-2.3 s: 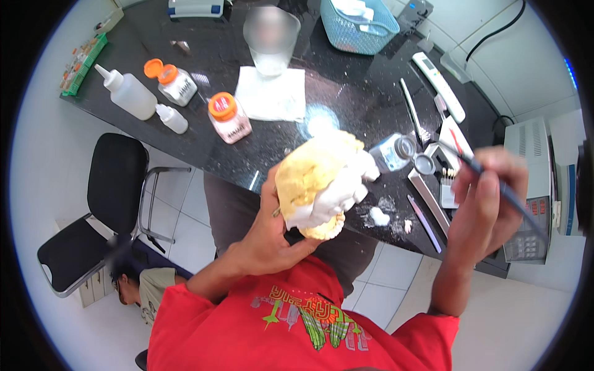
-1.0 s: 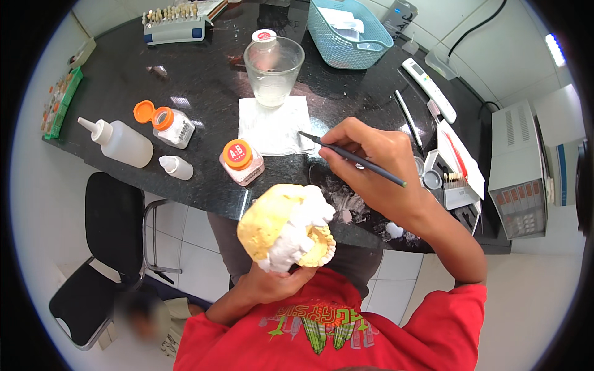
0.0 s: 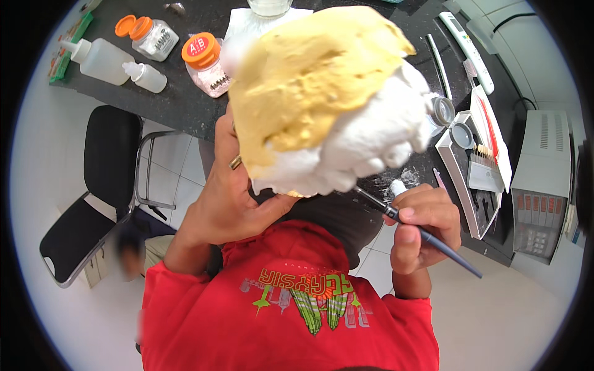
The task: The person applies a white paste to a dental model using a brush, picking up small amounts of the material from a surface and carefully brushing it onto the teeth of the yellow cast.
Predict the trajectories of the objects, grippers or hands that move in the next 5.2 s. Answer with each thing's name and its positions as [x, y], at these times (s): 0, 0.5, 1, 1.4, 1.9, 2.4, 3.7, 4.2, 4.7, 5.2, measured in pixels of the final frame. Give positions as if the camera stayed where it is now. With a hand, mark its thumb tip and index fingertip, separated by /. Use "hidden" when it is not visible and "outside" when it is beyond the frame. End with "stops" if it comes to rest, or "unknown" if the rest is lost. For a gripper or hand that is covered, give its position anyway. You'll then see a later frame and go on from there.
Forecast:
yellow and white dental model on a brass articulator: [325, 107] [356, 108] [366, 113] [372, 114] [372, 117] [373, 119] [379, 126] [258, 134] [276, 151] [267, 153]
fine brush with a dark blue handle: [418, 231] [401, 238] [404, 240] [405, 241] [408, 242] [408, 244] [415, 249] [460, 227] [455, 248] [453, 247]
left hand: [291, 191]/[293, 142] [295, 182]/[283, 107] [302, 196]/[277, 111] [298, 199]/[275, 116] [298, 198]/[270, 111] [295, 200]/[267, 115] [301, 196]/[276, 111] [307, 200]/[277, 111] [353, 208]/[307, 108] unknown
right hand: [396, 221]/[405, 211] [378, 219]/[387, 216] [376, 219]/[386, 216] [376, 218]/[386, 216] [379, 220]/[389, 217] [377, 219]/[388, 217] [379, 219]/[388, 216] [460, 236]/[464, 218] [444, 233]/[452, 230] [442, 232]/[450, 229]

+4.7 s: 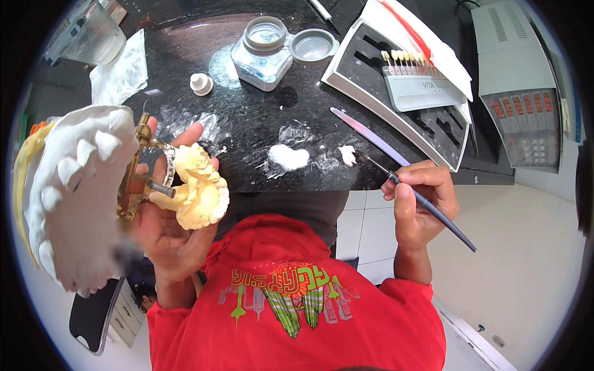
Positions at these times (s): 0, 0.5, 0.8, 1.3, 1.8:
yellow and white dental model on a brass articulator: [113, 190] [111, 194] [110, 197] [150, 202] [123, 197]
right hand: [396, 183]/[405, 176] [394, 182]/[404, 176] [395, 191]/[406, 180] [411, 187]/[418, 177] [402, 185]/[411, 177]

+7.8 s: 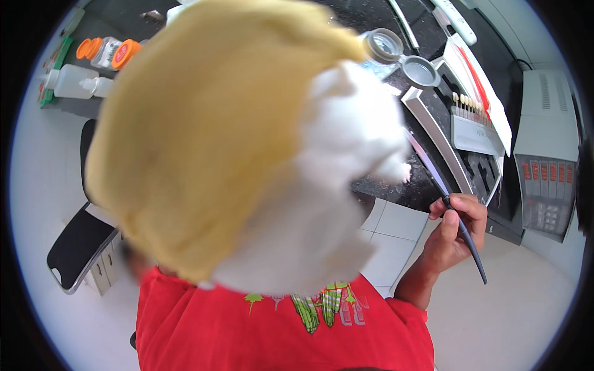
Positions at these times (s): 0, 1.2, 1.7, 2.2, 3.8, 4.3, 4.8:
yellow and white dental model on a brass articulator: [246, 148] [169, 161] [276, 162] [320, 171] [330, 177] stops
fine brush with a dark blue handle: [460, 224] [444, 220] [427, 225] [428, 273] [435, 280] stops
left hand: [285, 170]/[250, 98] [286, 171]/[225, 90] [283, 171]/[263, 111] [274, 146]/[255, 112] [275, 156]/[264, 116] [276, 154]/[254, 110] [274, 149]/[243, 101]
right hand: [450, 208]/[455, 200] [429, 205]/[437, 198] [416, 231]/[423, 213] [357, 215]/[366, 211] [356, 216]/[364, 211] [353, 213]/[361, 208] [351, 216]/[359, 212]

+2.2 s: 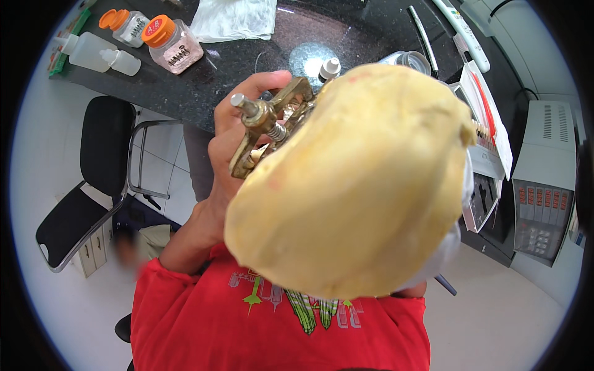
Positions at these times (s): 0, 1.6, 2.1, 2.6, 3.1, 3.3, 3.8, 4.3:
yellow and white dental model on a brass articulator: [345, 178] [357, 185] [357, 185] [355, 186] [354, 185] [344, 182] [189, 155] [202, 150]
fine brush with a dark blue handle: [443, 281] [449, 287] [448, 286] [448, 288] [450, 286] [446, 282] [461, 241] [450, 241]
left hand: [299, 148]/[290, 110] [303, 158]/[297, 116] [303, 156]/[288, 108] [300, 150]/[279, 97] [301, 153]/[274, 90] [296, 158]/[273, 90] [311, 183]/[267, 101] [320, 173]/[240, 78]
right hand: [378, 224]/[390, 220] [377, 224]/[389, 221] [375, 221]/[387, 217] [373, 224]/[385, 221] [377, 223]/[390, 220] [380, 227]/[390, 219] [459, 229]/[460, 222] [438, 225]/[446, 222]

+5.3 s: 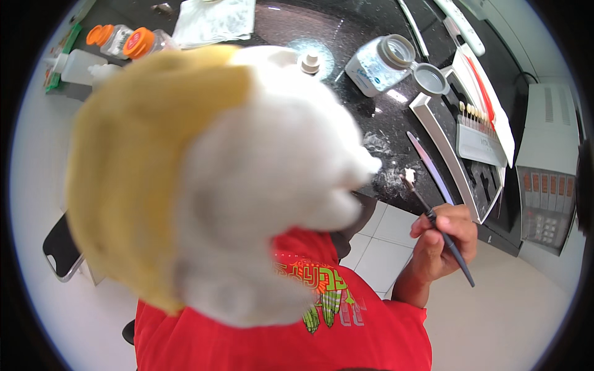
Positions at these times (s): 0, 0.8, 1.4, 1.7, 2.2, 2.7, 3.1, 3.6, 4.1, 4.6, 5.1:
yellow and white dental model on a brass articulator: [218, 184] [313, 178] hidden hidden hidden hidden hidden hidden [179, 166] [180, 167] [279, 194]
fine brush with a dark blue handle: [441, 232] [430, 279] [431, 279] [432, 280] [433, 280] [433, 279] [433, 279] [451, 239] [452, 233] [449, 230] [440, 241]
left hand: [300, 174]/[242, 83] [283, 152]/[235, 82] unknown
right hand: [431, 232]/[436, 220] [366, 218]/[375, 213] [366, 219]/[376, 214] [368, 218]/[377, 214] [367, 220]/[376, 217] [367, 221]/[376, 218] [368, 219]/[377, 216] [430, 226]/[449, 212] [439, 212]/[445, 211] [435, 211]/[442, 209] [402, 225]/[410, 210]

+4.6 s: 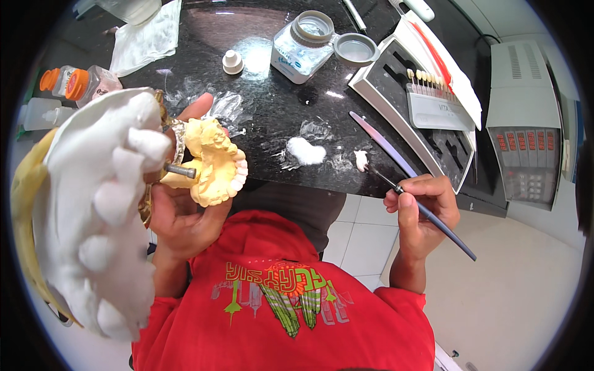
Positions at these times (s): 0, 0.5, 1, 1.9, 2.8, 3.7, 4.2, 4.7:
yellow and white dental model on a brass articulator: [122, 197] [223, 204] [244, 214] [233, 208] [123, 204] [232, 197] [232, 200] [231, 202]
fine brush with a dark blue handle: [420, 210] [401, 229] [387, 249] [380, 256] [421, 203] [364, 246] stops
left hand: [241, 175]/[169, 107] [234, 175]/[185, 106] [235, 176]/[198, 108] [235, 178]/[199, 111] [241, 181]/[187, 120] [239, 175]/[167, 98] [236, 176]/[187, 109] [237, 175]/[194, 110]
right hand: [400, 191]/[409, 188] [354, 217]/[360, 199] [311, 213]/[316, 207] [330, 227]/[338, 215] [400, 190]/[409, 185] [317, 214]/[320, 209] [313, 213]/[315, 208] unknown

